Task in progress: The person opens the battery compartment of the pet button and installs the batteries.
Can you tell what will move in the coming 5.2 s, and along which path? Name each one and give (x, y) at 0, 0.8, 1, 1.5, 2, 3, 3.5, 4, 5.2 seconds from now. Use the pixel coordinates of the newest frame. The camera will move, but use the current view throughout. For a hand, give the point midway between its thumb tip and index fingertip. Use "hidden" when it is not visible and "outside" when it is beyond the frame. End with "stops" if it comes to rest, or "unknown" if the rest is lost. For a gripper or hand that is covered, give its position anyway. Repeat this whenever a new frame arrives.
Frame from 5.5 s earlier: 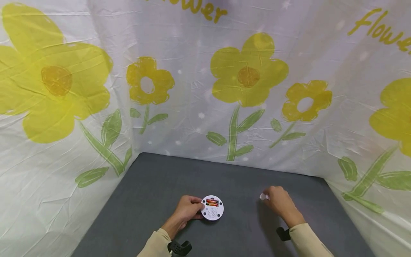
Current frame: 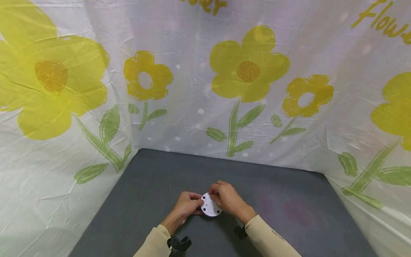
round pink and white pet button: (211, 205) (211, 205) (212, 205) (212, 205) (212, 204) (212, 202) (214, 195) (214, 194) (216, 199)
small white battery cover: (211, 198) (211, 198) (212, 199) (212, 198) (213, 198) (213, 196) (215, 189) (215, 191) hidden
left hand: (201, 200) (201, 200) (201, 199) (201, 199) (201, 199) (202, 197) (203, 192) (203, 190) (206, 199)
right hand: (207, 194) (208, 194) (208, 194) (209, 193) (217, 193) (216, 201) (219, 193) (219, 190) (218, 200)

